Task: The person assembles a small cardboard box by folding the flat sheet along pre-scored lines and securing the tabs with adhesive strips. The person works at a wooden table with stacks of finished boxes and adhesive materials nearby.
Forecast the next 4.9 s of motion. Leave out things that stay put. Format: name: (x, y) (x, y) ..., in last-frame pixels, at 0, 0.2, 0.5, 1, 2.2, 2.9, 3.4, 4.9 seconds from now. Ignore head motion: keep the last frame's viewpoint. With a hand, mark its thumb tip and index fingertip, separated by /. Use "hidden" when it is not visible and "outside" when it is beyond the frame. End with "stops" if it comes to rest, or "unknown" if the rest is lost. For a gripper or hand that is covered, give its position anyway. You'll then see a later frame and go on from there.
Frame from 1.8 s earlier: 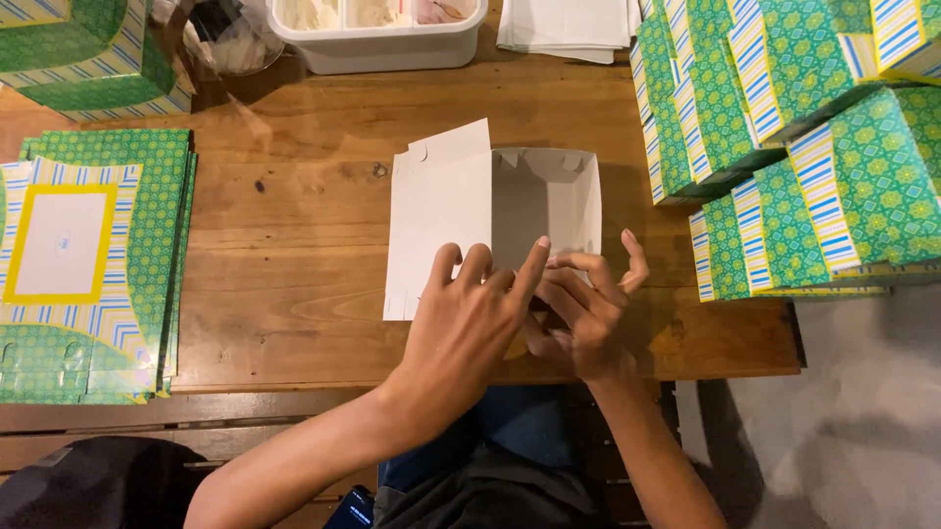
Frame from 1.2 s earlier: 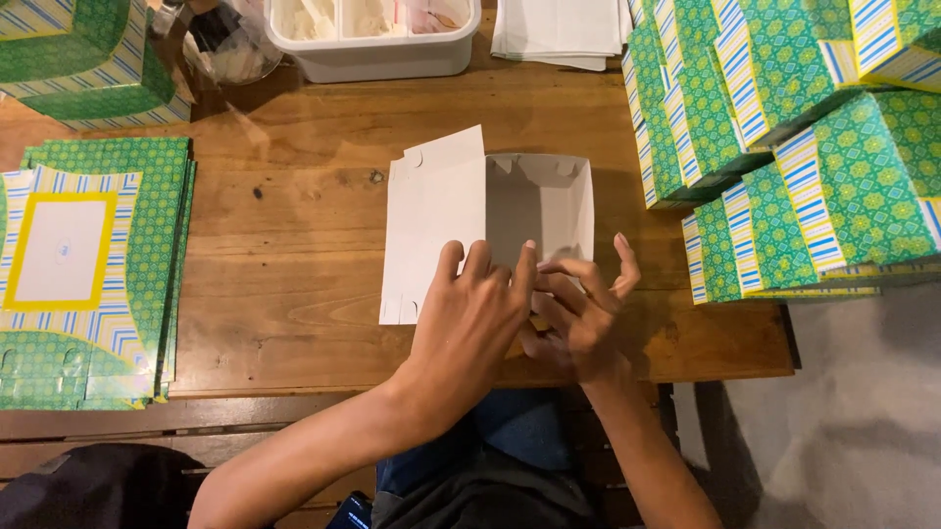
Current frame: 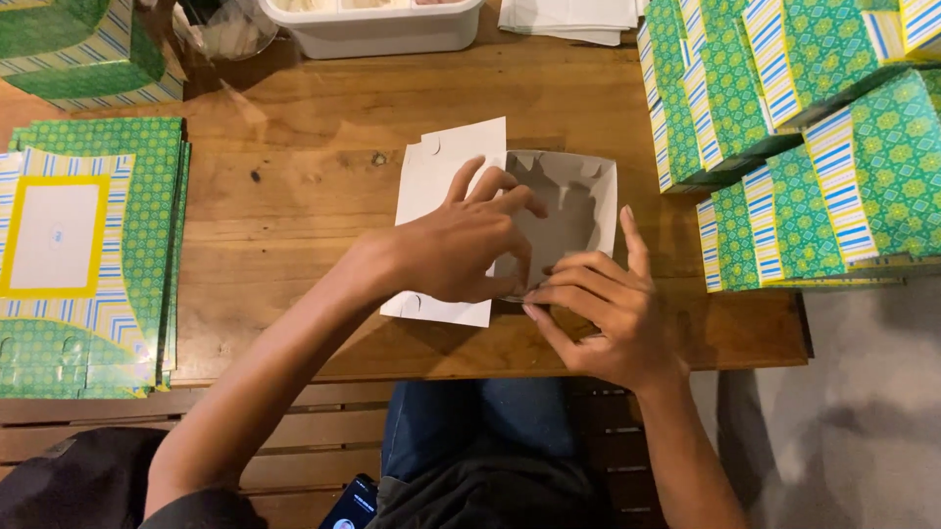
green patterned cardboard box with white interior: (506, 225) (507, 224) (506, 222) (500, 228) (505, 232) (505, 230) (478, 230) (476, 136)
left hand: (513, 286)/(519, 283) (516, 285)/(515, 286) (516, 279)/(509, 278) (506, 272)/(498, 286) (504, 277)/(499, 296) (502, 307)/(493, 318) (472, 303)/(472, 297) (605, 82)/(564, 74)
right hand: (523, 299)/(530, 300) (524, 297)/(532, 297) (523, 298)/(532, 292) (513, 305)/(525, 303) (515, 307)/(509, 308) (527, 298)/(541, 307) (553, 286)/(550, 262) (589, 154)/(604, 138)

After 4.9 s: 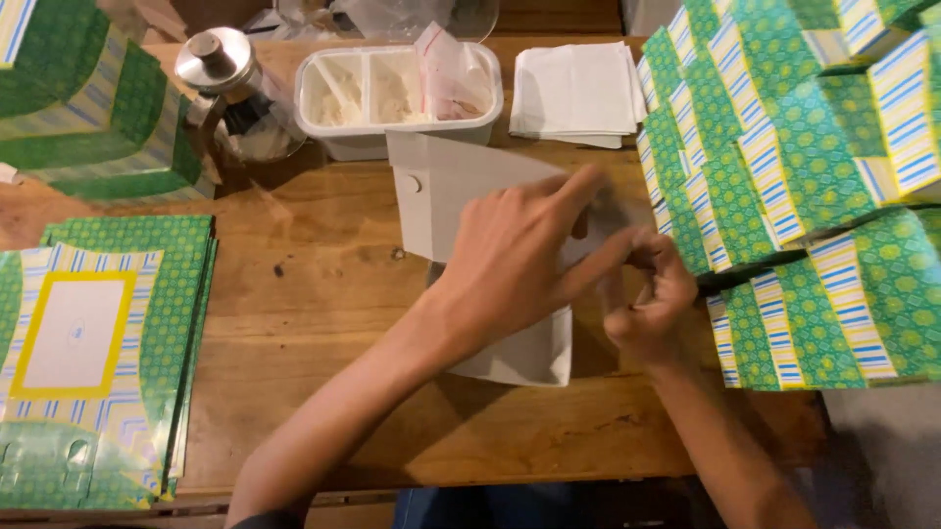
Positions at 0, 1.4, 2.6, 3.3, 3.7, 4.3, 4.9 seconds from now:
green patterned cardboard box with white interior: (503, 257) (494, 310) stops
left hand: (631, 231)/(591, 218) (567, 317)/(572, 308) (575, 326)/(582, 316) (579, 326)/(583, 318) (582, 330)/(588, 324) (576, 325)/(582, 319) (574, 325)/(582, 321)
right hand: (607, 267)/(621, 252) (604, 306)/(607, 300) (604, 310)/(609, 307) (600, 312)/(615, 310) (601, 314)/(611, 310) (597, 314)/(598, 303) (585, 317)/(589, 312)

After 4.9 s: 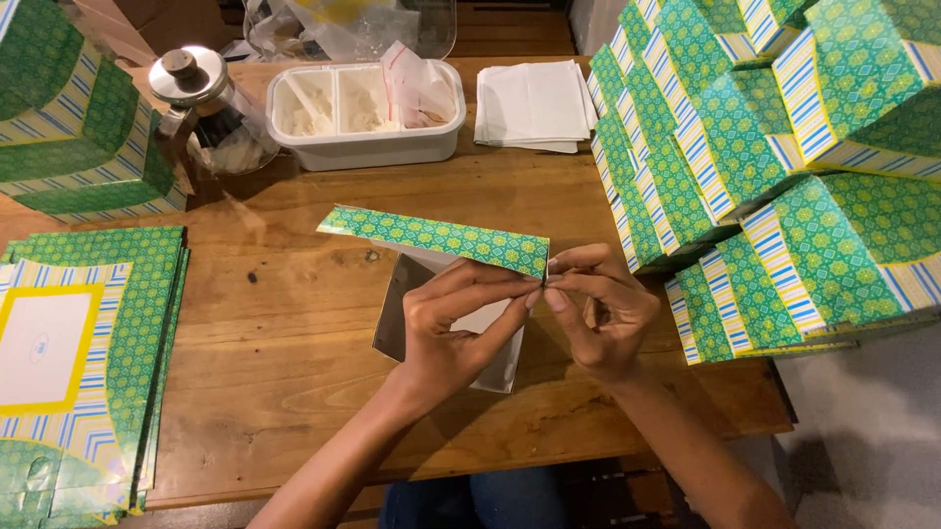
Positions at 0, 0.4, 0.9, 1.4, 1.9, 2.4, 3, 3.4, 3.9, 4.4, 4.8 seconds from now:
green patterned cardboard box with white interior: (456, 291) (454, 292) (447, 299) (512, 281) (538, 268) (527, 264) (564, 237) (568, 241) (570, 240) (574, 244) (575, 246)
left hand: (533, 292)/(538, 284) (532, 294)/(540, 277) (548, 308)/(551, 273) (484, 278)/(469, 290) (443, 247)/(451, 232) (457, 254)/(473, 255) (524, 290)/(519, 283) stops
right hand: (545, 291)/(549, 286) (544, 289)/(548, 278) (535, 295)/(561, 274) (611, 227)/(627, 217) (615, 219)/(637, 198) (572, 283)/(561, 269) (579, 268)/(578, 270) (553, 278)/(562, 279) (542, 282)/(550, 281) (539, 285)/(544, 282) (550, 291)/(540, 282)

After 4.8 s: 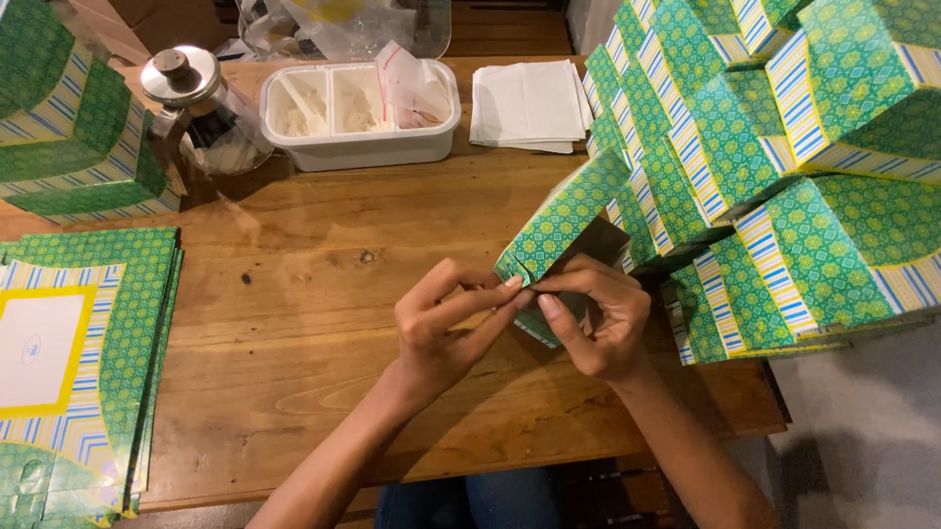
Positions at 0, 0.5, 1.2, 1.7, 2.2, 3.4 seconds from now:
green patterned cardboard box with white interior: (568, 248) (559, 247) (493, 259) (471, 289) (467, 309) (482, 279)
left hand: (521, 289)/(518, 286) (491, 265)/(496, 273) (408, 212)/(407, 209) (398, 205)/(393, 202) (400, 207)/(394, 200) (466, 252)/(399, 201)
right hand: (543, 294)/(533, 285) (549, 298)/(526, 276) (559, 255)/(570, 194) (546, 261)/(546, 248) (554, 266)/(563, 213) (577, 202)/(557, 208)

